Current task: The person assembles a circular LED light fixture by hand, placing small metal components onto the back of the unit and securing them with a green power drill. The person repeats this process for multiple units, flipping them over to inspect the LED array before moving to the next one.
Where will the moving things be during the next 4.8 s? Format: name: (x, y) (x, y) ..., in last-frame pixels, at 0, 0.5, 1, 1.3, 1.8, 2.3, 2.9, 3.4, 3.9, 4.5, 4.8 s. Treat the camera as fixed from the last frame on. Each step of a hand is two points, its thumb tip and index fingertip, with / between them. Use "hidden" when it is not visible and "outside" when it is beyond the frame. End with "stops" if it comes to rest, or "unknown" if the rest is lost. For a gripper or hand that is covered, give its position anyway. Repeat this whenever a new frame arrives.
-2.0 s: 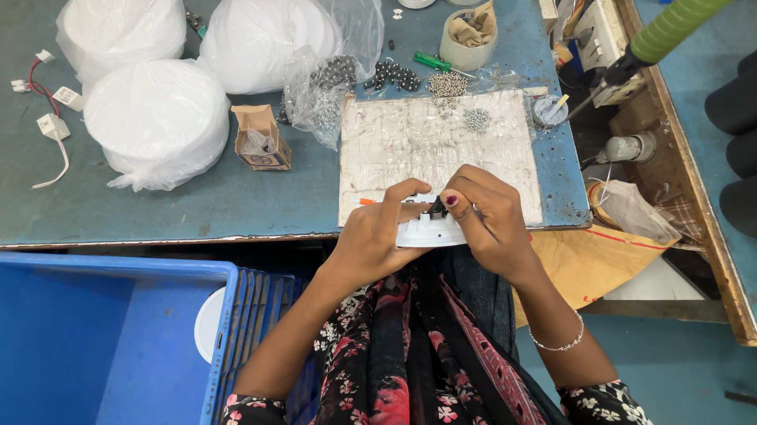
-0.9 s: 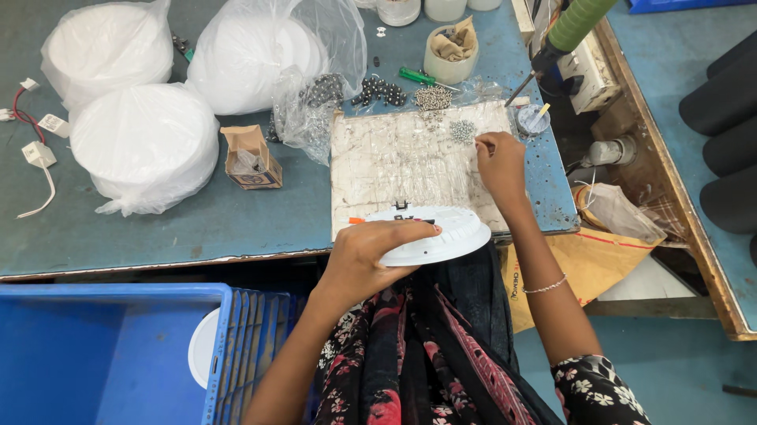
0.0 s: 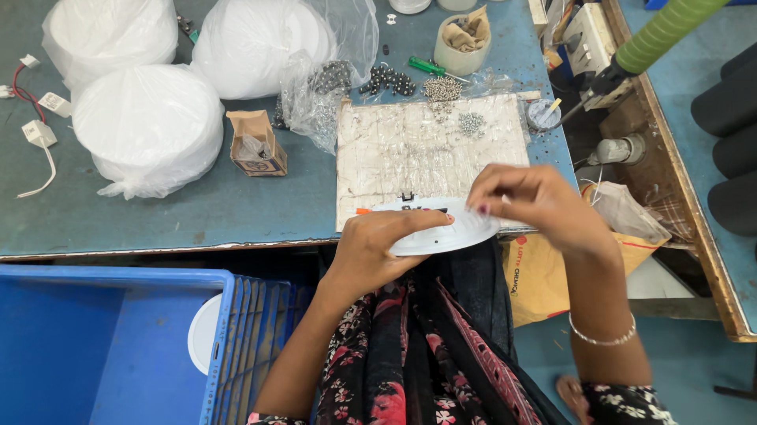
white round LED light fixture: (433, 226) (431, 228) (441, 228) (450, 226) (454, 225) (443, 220) (441, 225) stops
green power drill: (648, 41) (648, 41) (648, 41) (648, 41) (648, 41) (664, 52) (703, 101) (718, 184) (721, 190) (740, 186) (724, 156)
small black clip: (438, 211) hidden hidden hidden hidden hidden hidden hidden hidden hidden (455, 211)
left hand: (435, 252)/(443, 218) (441, 249)/(448, 211) (448, 244)/(454, 203) (449, 238)/(454, 199) (450, 240)/(456, 203) (446, 237)/(456, 201) (445, 246)/(461, 212) (455, 249)/(469, 219) (456, 248)/(471, 214) (461, 244)/(477, 206) (460, 241)/(471, 202)
right hand: (485, 211)/(476, 209) (453, 243)/(445, 235) (455, 237)/(451, 233) (456, 232)/(460, 226) (455, 234)/(465, 225) (742, 18)/(719, 18) outside/(685, 67) (728, 95)/(666, 177) outside/(697, 106) outside/(648, 114) outside/(606, 106)

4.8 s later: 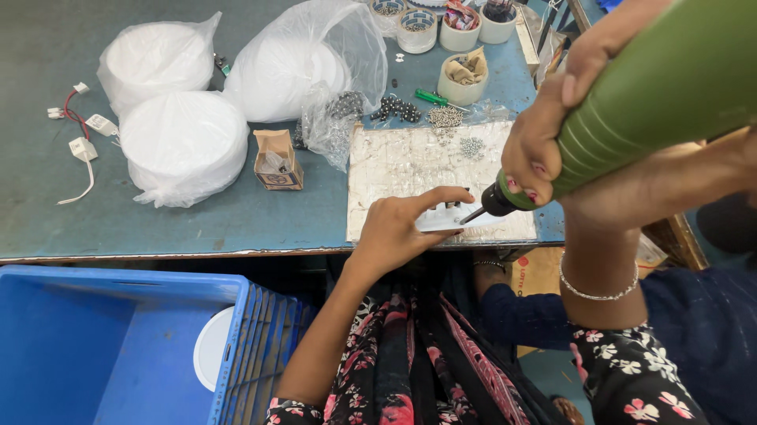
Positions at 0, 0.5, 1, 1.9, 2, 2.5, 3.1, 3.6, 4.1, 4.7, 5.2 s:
white round LED light fixture: (444, 218) (441, 223) (438, 232) (430, 236) (431, 235) (433, 235) (434, 236) (435, 238) (434, 238) (438, 229) (439, 224)
green power drill: (633, 109) (636, 100) (624, 68) (553, 41) (548, 51) (573, 55) (569, 62) (569, 59) (570, 59) (533, 106) (542, 115)
small black clip: (454, 204) (448, 210) (450, 220) (445, 239) (447, 238) (449, 238) (452, 239) (453, 241) (456, 242) (442, 232) (441, 228)
left hand: (459, 233)/(468, 196) (453, 238)/(459, 204) (443, 252)/(453, 229) (441, 264)/(458, 248) (441, 265)/(460, 248) (442, 265)/(462, 248) (444, 265)/(465, 248) (444, 268)/(465, 251) (446, 267)/(469, 251) (439, 255)/(454, 238) (442, 253)/(453, 235)
right hand: outside/(575, 102) outside/(600, 70) outside/(591, 52) (506, 91)/(500, 75) (494, 111)/(493, 103) (498, 149)/(496, 136) (485, 163)/(490, 153) (485, 162)/(484, 149) (480, 157)/(486, 139) (495, 147)/(503, 125) (548, 228)/(548, 227)

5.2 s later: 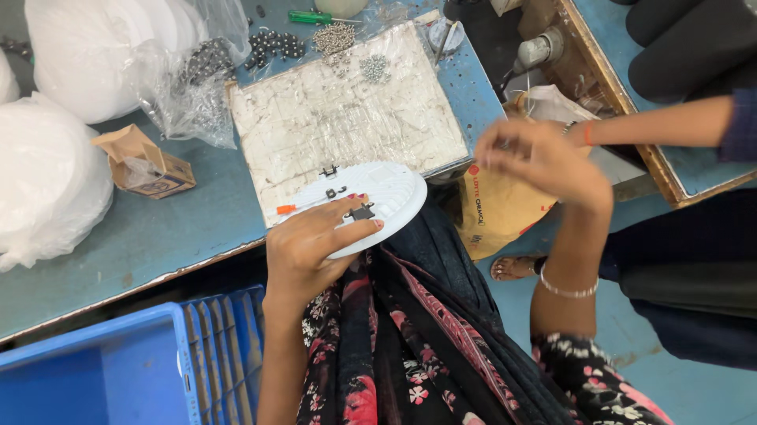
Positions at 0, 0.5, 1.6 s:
left hand: (372, 238)/(375, 219) (371, 237)/(375, 215) (363, 231)/(363, 210)
right hand: (485, 161)/(484, 158) (428, 180)/(432, 169) (505, 212)/(495, 206)

